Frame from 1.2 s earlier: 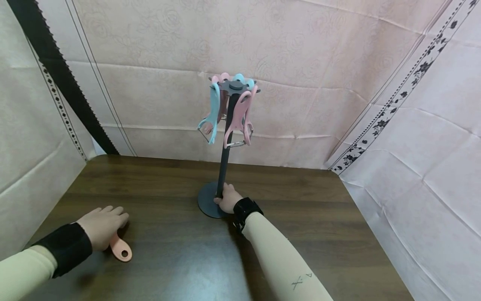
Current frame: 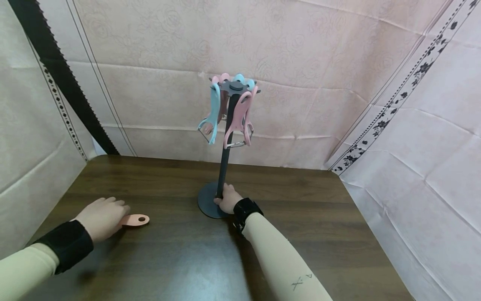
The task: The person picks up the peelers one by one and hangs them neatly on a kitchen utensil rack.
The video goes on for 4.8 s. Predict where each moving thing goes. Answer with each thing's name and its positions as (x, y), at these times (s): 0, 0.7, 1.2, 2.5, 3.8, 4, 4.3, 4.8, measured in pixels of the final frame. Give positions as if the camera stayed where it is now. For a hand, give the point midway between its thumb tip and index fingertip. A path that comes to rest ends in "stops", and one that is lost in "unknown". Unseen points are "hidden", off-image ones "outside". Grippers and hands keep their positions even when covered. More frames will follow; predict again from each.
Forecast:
orange peeler: (126, 221) (129, 215) (126, 214) (171, 149) (217, 119) (219, 120) (220, 121) hidden
left hand: (122, 223) (121, 217) (117, 213) (169, 150) (212, 121) (214, 122) (214, 125) unknown

